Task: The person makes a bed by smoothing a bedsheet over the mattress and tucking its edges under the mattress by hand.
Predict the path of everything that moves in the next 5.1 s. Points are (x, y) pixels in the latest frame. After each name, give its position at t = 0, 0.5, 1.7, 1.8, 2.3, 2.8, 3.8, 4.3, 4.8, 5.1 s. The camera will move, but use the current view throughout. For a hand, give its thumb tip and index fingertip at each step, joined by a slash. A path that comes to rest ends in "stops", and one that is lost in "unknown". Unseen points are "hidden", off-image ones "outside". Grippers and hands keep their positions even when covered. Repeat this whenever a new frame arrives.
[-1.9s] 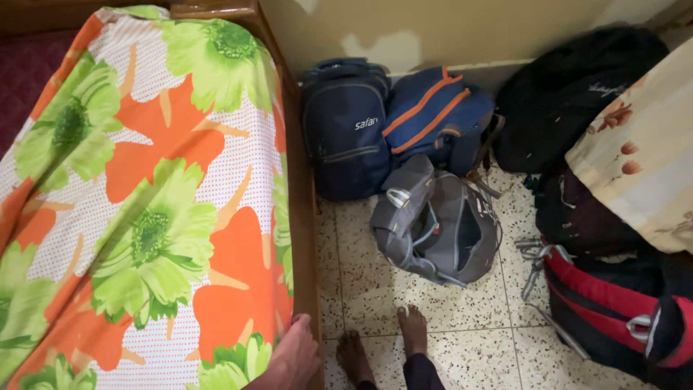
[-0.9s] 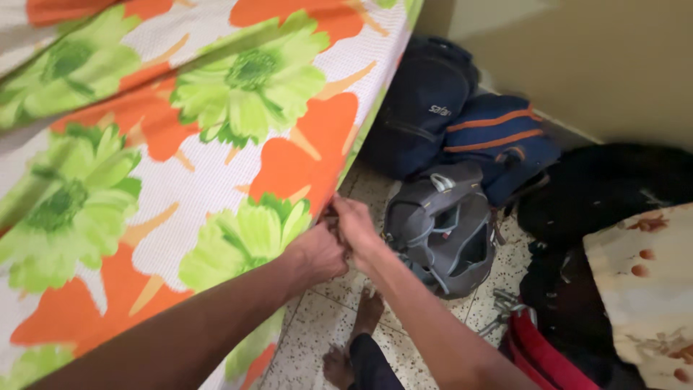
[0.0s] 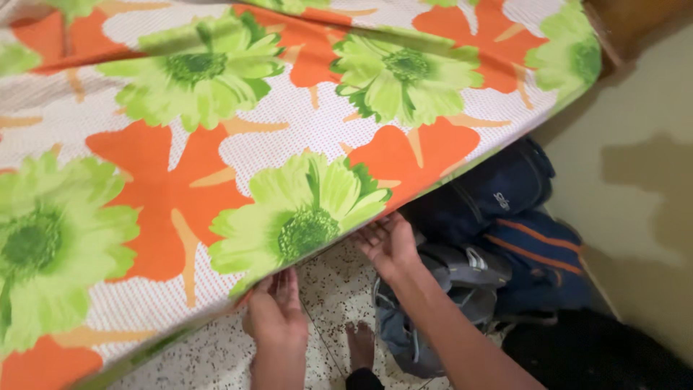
green and orange floral bedsheet: (249, 135) (243, 150) (209, 161) (208, 156) (208, 156) (218, 151) (221, 140) (212, 136) stops
left hand: (269, 277)/(267, 267) (240, 277)/(240, 265) (188, 280)/(205, 257) (185, 276)/(202, 252) (176, 283)/(191, 234) (170, 287)/(193, 237) (154, 324)/(191, 283) (77, 329)/(137, 274) (67, 331)/(128, 268) (93, 302)/(136, 266)
right hand: (382, 210)/(372, 215) (393, 207)/(377, 207) (321, 225)/(302, 221) (324, 219)/(304, 218) (329, 230)/(300, 225) (346, 225)/(328, 220) (356, 209)/(329, 202) (369, 218)/(332, 217) (363, 207)/(330, 216) (364, 210)/(334, 222)

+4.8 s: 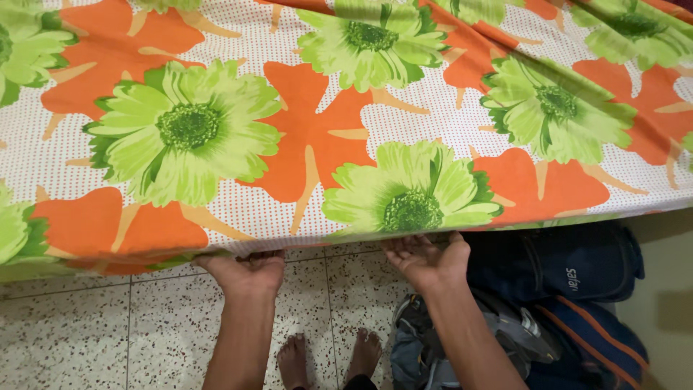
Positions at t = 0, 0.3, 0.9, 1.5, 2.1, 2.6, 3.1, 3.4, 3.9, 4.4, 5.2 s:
green and orange floral bedsheet: (336, 125) (338, 123) (335, 119) (334, 117) (330, 118) (325, 120) (323, 119) (328, 115) (349, 113) (383, 112) (437, 105)
left hand: (182, 248)/(232, 215) (203, 232)/(237, 216) (177, 267)/(228, 222) (172, 252)/(245, 236) (138, 252)/(201, 214) (163, 241)/(207, 247) (99, 273)/(160, 245) (154, 271)/(222, 250) (90, 238)/(144, 209) (388, 177)/(361, 129) (363, 191)/(335, 140)
right hand: (450, 224)/(413, 225) (449, 228)/(417, 231) (451, 232)/(413, 228) (453, 231)/(411, 225) (454, 227)/(410, 223) (453, 231)/(409, 225) (459, 230)/(414, 228) (458, 233)/(410, 242) (557, 196)/(501, 191) (413, 197)/(412, 155) (639, 159)/(657, 133)

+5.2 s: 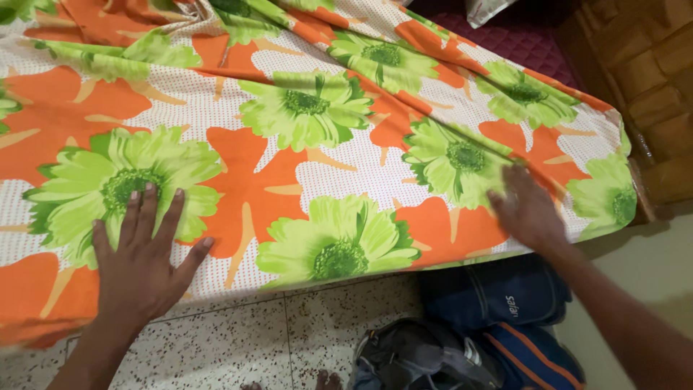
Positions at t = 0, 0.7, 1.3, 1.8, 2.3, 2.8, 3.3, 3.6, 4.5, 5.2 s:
green and orange floral bedsheet: (292, 152) (308, 136) (333, 142) (344, 141) (344, 143) (336, 153) (286, 161) (256, 160) (178, 159) (186, 161)
left hand: (207, 245)/(177, 194) (412, 244)/(396, 179) (441, 221)/(416, 168) (448, 216)/(431, 154) (450, 217)/(432, 156) (394, 208)/(389, 169) (293, 245)/(274, 201) (200, 250)/(174, 202) (46, 263)/(6, 212) (65, 262)/(21, 213)
right hand: (494, 194)/(510, 168) (559, 169)/(586, 140) (530, 172)/(544, 143) (552, 137)/(577, 109) (561, 133)/(587, 114) (422, 197)/(421, 171) (347, 216)/(355, 191) (352, 214)/(360, 192) (342, 209)/(347, 186) (350, 208)/(353, 187)

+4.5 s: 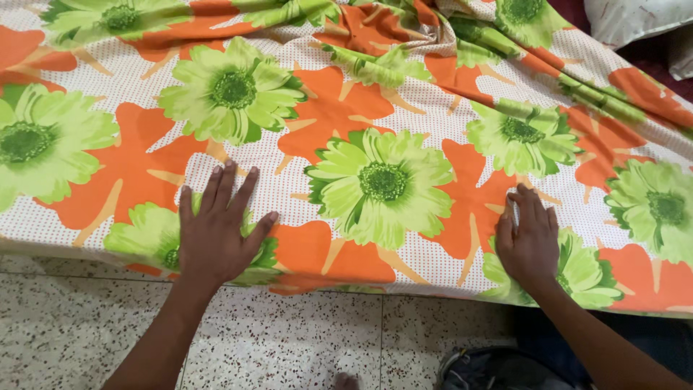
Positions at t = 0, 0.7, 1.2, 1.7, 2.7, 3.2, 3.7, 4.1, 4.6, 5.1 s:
green and orange floral bedsheet: (346, 146) (352, 149) (348, 150) (311, 157) (301, 159) (299, 153) (294, 148) (278, 146) (276, 153) (281, 154)
left hand: (272, 217)/(251, 171) (283, 219)/(263, 173) (276, 217)/(254, 170) (210, 302)/(191, 295) (201, 286)/(199, 286) (199, 265)/(199, 262) (182, 251)/(191, 247) (127, 244)/(180, 245) (108, 222)/(160, 229) (95, 249)/(175, 234)
right hand: (505, 218)/(512, 196) (512, 218)/(518, 198) (500, 221)/(508, 203) (444, 312)/(495, 311) (340, 296)/(346, 292) (336, 284)/(345, 281) (328, 276)/(335, 272) (341, 265)/(335, 257) (347, 261)/(338, 247) (352, 261)/(330, 251)

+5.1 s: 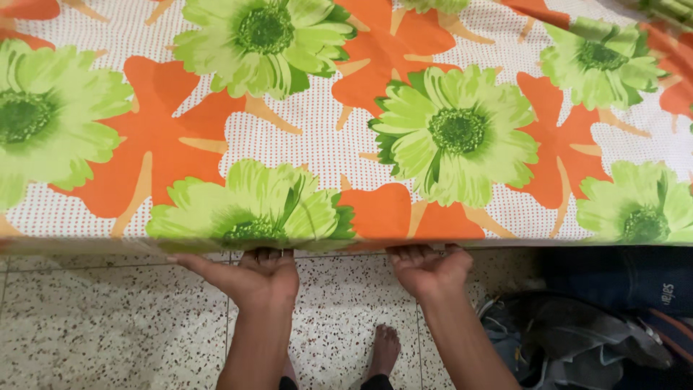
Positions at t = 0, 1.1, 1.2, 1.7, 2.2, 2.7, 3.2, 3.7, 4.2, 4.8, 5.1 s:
green and orange floral bedsheet: (352, 119) (355, 118) (353, 118) (356, 122) (356, 124) (355, 131) (354, 127) (346, 126) (349, 116) (348, 104) (354, 94)
left hand: (163, 271)/(235, 233) (149, 248)/(210, 207) (153, 253)/(215, 222) (192, 252)/(258, 248) (180, 238)/(231, 224) (163, 279)/(216, 237) (164, 263)/(211, 241) (139, 285)/(221, 275) (142, 287)/(215, 274) (188, 264)/(195, 268) (195, 183)/(169, 163)
right hand: (452, 234)/(414, 225) (483, 229)/(443, 207) (482, 226)/(446, 202) (479, 233)/(446, 211) (475, 235)/(433, 216) (485, 246)/(440, 235) (480, 253)/(430, 247) (467, 261)/(422, 253) (431, 274)/(427, 281) (439, 245)/(430, 259) (439, 190)/(453, 170)

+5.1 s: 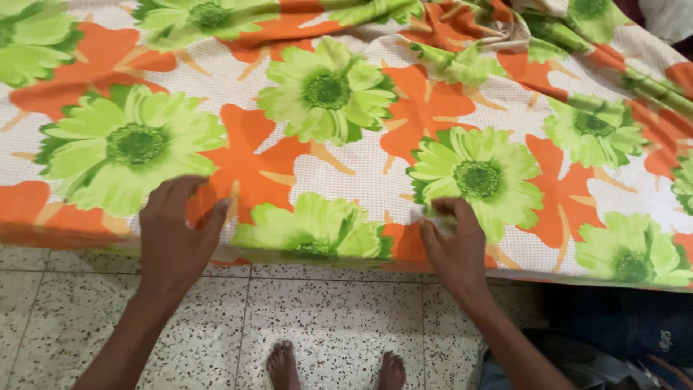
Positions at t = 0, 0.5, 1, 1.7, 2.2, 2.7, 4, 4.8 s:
green and orange floral bedsheet: (357, 135) (349, 123) (343, 120) (336, 122) (259, 112) (281, 118) (290, 128) (271, 142)
left hand: (221, 200)/(202, 182) (249, 204)/(225, 163) (245, 203)/(224, 164) (250, 210)/(231, 172) (229, 211)/(208, 174) (230, 210)/(213, 173) (196, 215)/(197, 191) (158, 284)/(172, 277)
right hand: (424, 220)/(437, 204) (438, 207)/(439, 203) (438, 210)/(439, 202) (441, 216)/(442, 203) (362, 229)/(373, 211) (335, 229)/(339, 220) (344, 233)/(349, 221) (310, 286)/(317, 278)

